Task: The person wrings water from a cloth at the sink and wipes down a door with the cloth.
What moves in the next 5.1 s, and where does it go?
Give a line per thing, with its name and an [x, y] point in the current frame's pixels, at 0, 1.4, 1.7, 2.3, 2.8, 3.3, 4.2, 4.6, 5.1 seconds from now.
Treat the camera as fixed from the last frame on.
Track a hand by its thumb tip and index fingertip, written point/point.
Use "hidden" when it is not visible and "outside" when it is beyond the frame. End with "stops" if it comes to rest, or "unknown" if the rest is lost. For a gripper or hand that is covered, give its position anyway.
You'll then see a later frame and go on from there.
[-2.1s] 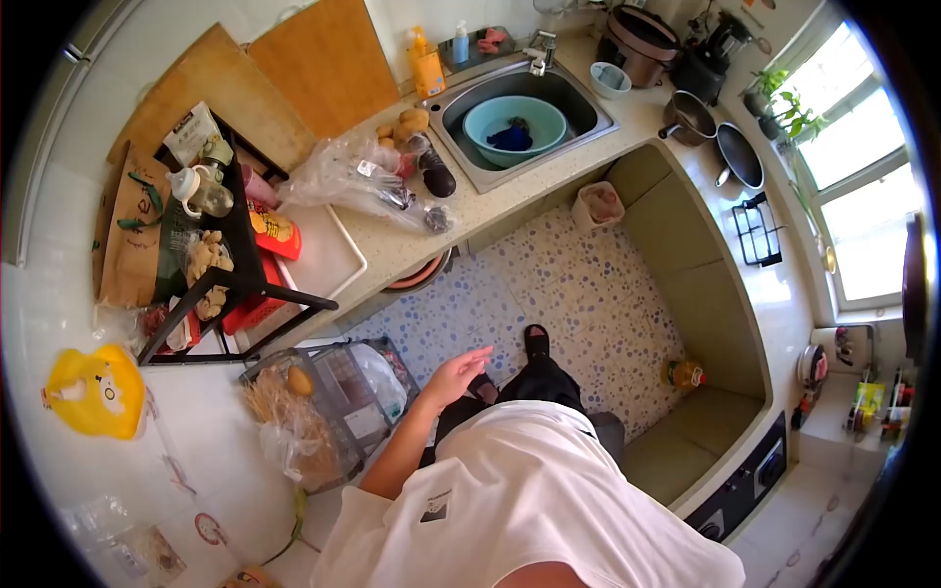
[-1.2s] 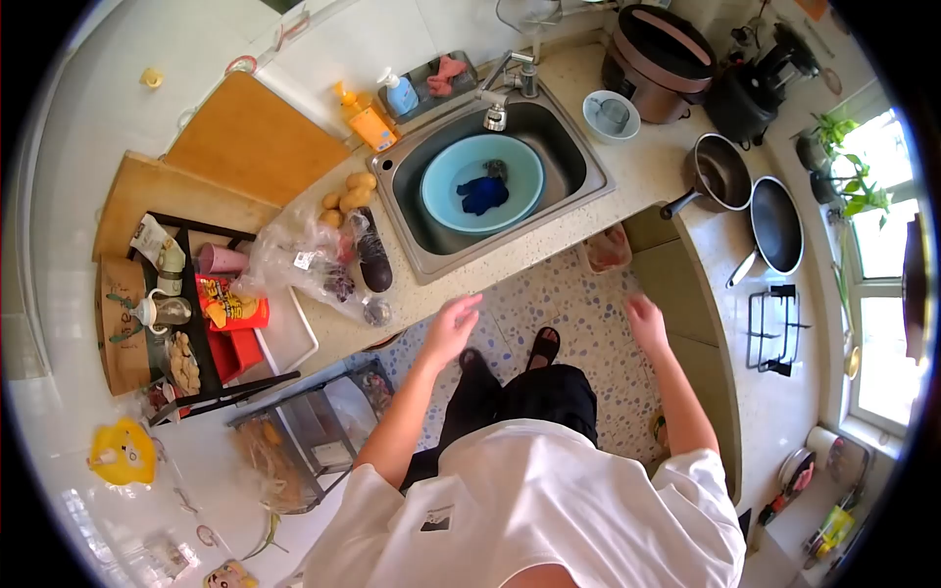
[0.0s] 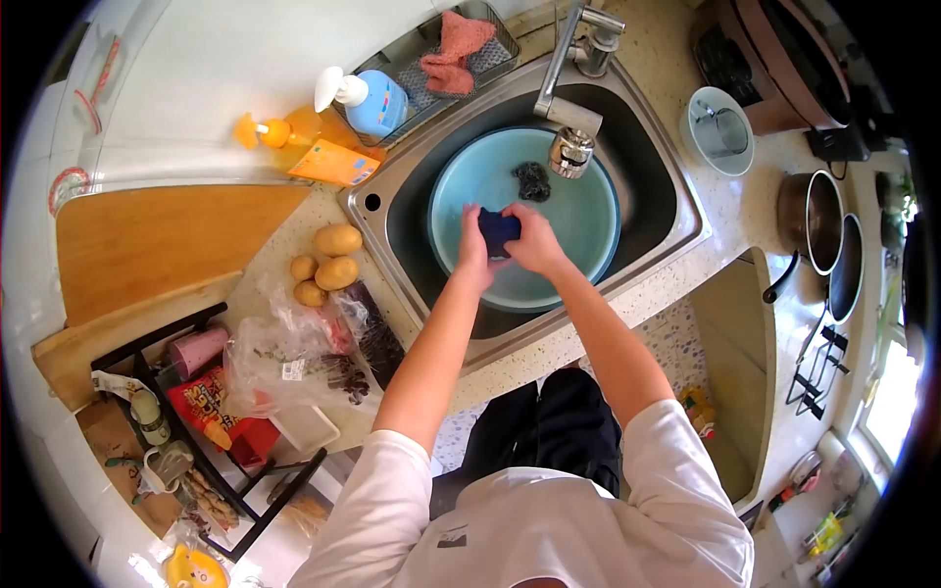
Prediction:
dark blue cloth: [498, 231] [508, 242] [507, 254] [504, 246] [502, 239] [503, 264] [507, 271] [509, 274] [505, 287]
left hand: [477, 206]/[490, 212] [486, 222]/[486, 212] [488, 227]/[503, 223] [490, 217]/[492, 241] [498, 220]/[487, 205] [489, 227]/[521, 223] [498, 222]/[493, 235] [510, 232]/[497, 241] [520, 251]/[503, 255]
right hand: [510, 243]/[507, 218] [511, 231]/[523, 209] [493, 269]/[493, 227] [511, 228]/[509, 247] [529, 218]/[517, 233] [493, 287]/[480, 231] [510, 226]/[512, 233] [511, 231]/[503, 250] [512, 244]/[503, 270]

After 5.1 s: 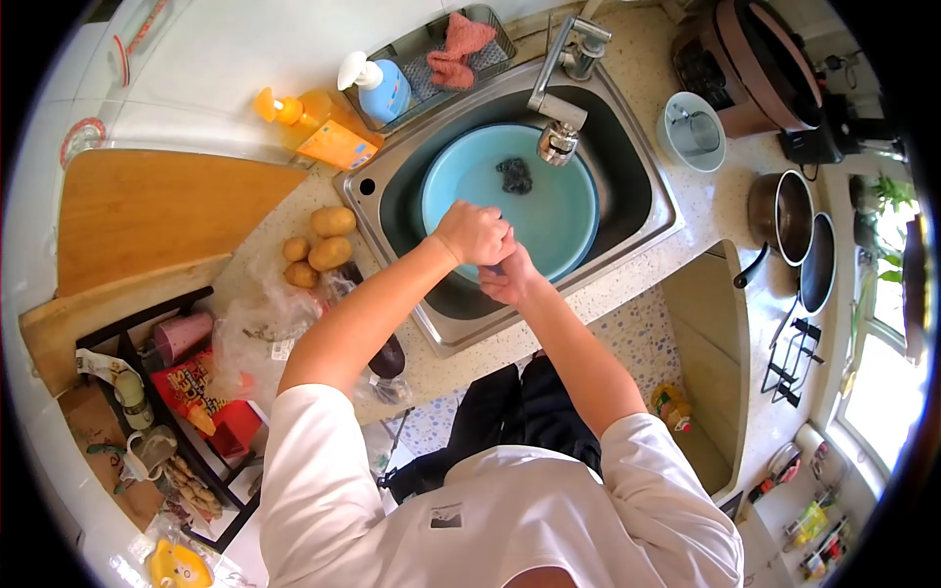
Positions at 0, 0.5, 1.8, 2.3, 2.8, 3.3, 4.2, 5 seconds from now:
dark blue cloth: [493, 268] [487, 260] [478, 290] [419, 506] outside outside outside outside
left hand: [508, 233]/[493, 237] [497, 218]/[487, 222] [460, 290]/[436, 265] [399, 524]/[389, 512] outside outside outside outside
right hand: [499, 229]/[491, 252] [498, 225]/[485, 244] [502, 287]/[477, 242] [410, 499]/[391, 476] outside outside outside outside

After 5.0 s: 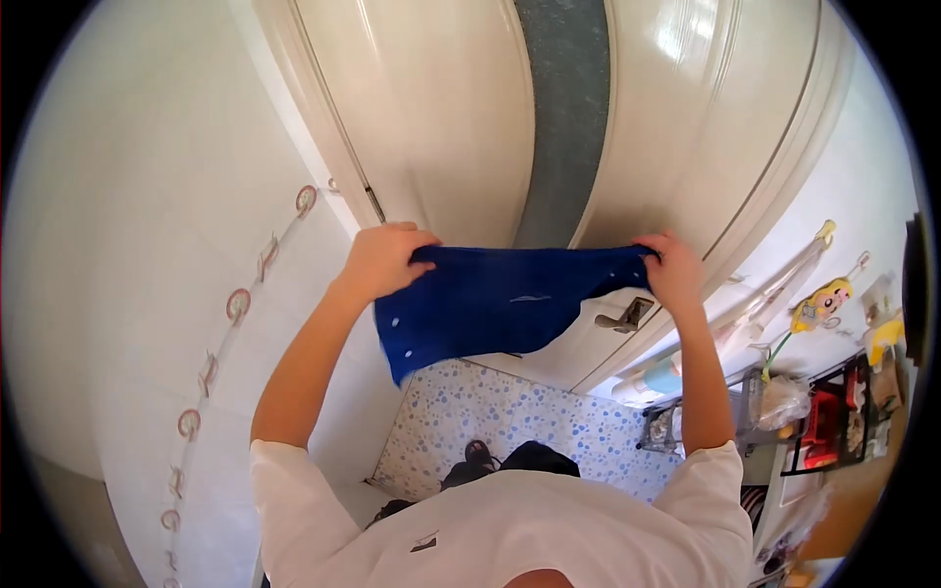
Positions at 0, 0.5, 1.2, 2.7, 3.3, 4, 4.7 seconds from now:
dark blue cloth: [500, 297] [587, 195] [654, 183] outside outside hidden hidden
left hand: [428, 260]/[429, 242] [477, 151]/[479, 136] [647, 201]/[662, 178] [720, 21]/outside [726, 21]/outside unknown
right hand: [650, 256]/[640, 241] [705, 216]/[718, 193] [669, 208]/[695, 175] [738, 30]/outside [739, 32]/outside unknown

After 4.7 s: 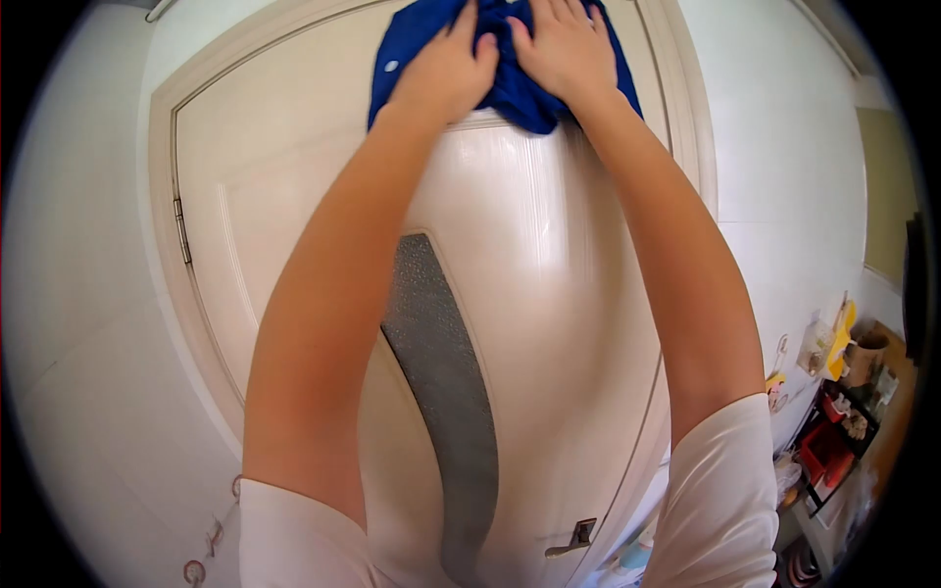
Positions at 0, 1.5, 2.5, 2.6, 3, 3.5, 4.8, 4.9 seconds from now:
dark blue cloth: [504, 62] [655, 132] [609, 423] [606, 380] [575, 165] [501, 179] [326, 96] [307, 106]
left hand: [489, 38]/outside [650, 94]/[637, 46] [599, 453]/[607, 430] [605, 419]/[613, 391] [560, 138]/[547, 69] [423, 163]/[392, 119] [283, 122]/[262, 107] [269, 140]/[249, 124]
right hand: [516, 21]/outside [672, 68]/[675, 34] [640, 431]/[654, 391] [642, 395]/[657, 348] [603, 118]/[621, 65] [585, 195]/[604, 119] [361, 38]/outside [335, 50]/[349, 1]

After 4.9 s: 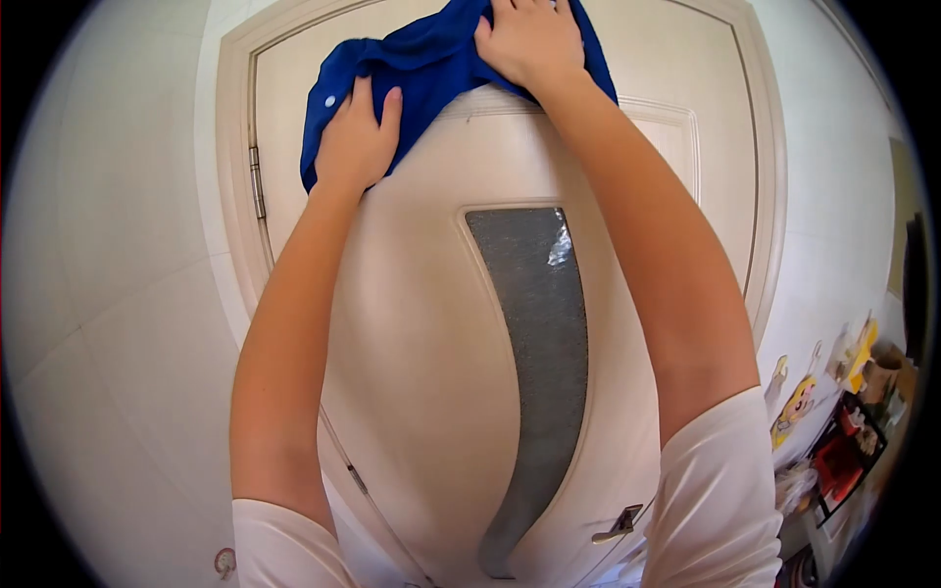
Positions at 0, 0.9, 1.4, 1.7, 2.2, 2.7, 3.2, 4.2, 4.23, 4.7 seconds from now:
dark blue cloth: [444, 62] [477, 70] [355, 75] [292, 93] [229, 134] [228, 131] [233, 144] [253, 171] [251, 169] [253, 130]
left hand: [398, 89]/[363, 73] [456, 107]/[431, 55] [334, 111]/[313, 84] [279, 123]/[264, 107] [238, 155]/[232, 143] [237, 165]/[220, 144] [232, 160]/[237, 143] [267, 207]/[259, 185] [266, 204]/[256, 180] [261, 161]/[253, 141]
right hand: [486, 13]/outside [522, 29]/outside [391, 8]/outside [305, 43]/[310, 2] [212, 102]/[209, 75] [213, 99]/[208, 72] [232, 117]/[221, 97] [260, 136]/[238, 108] [257, 133]/[237, 104] [265, 103]/[237, 67]

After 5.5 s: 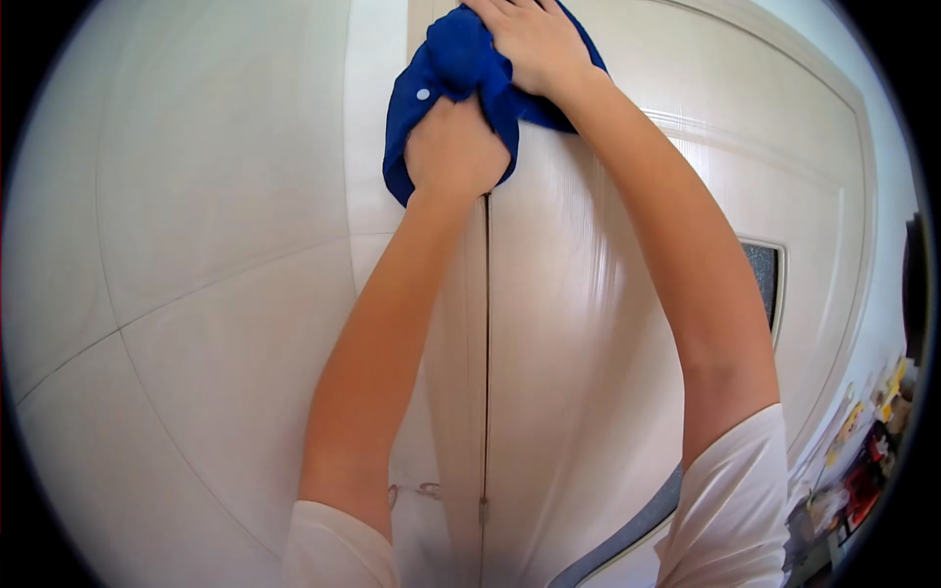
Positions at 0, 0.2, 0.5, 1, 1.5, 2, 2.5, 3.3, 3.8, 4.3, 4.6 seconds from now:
dark blue cloth: [478, 71] [478, 115] [486, 184] [490, 303] [488, 330] [478, 311] [479, 326] [476, 261] [468, 150] [492, 346] [492, 350]
left hand: [493, 111]/[478, 90] [490, 142]/[480, 124] [497, 219]/[486, 197] [511, 345]/[498, 308] [512, 395]/[496, 341] [510, 350]/[491, 310] [505, 363]/[488, 323] [505, 305]/[487, 271] [501, 186]/[478, 167] [483, 365]/[465, 335] [449, 324]/[449, 273]
right hand: [499, 44]/outside [499, 88]/[475, 42] [516, 148]/[487, 96] [523, 284]/[486, 235] [513, 324]/[482, 273] [507, 297]/[481, 246] [511, 314]/[483, 259] [504, 237]/[488, 165] [490, 115]/[474, 50] [521, 338]/[506, 279] [520, 392]/[517, 349]

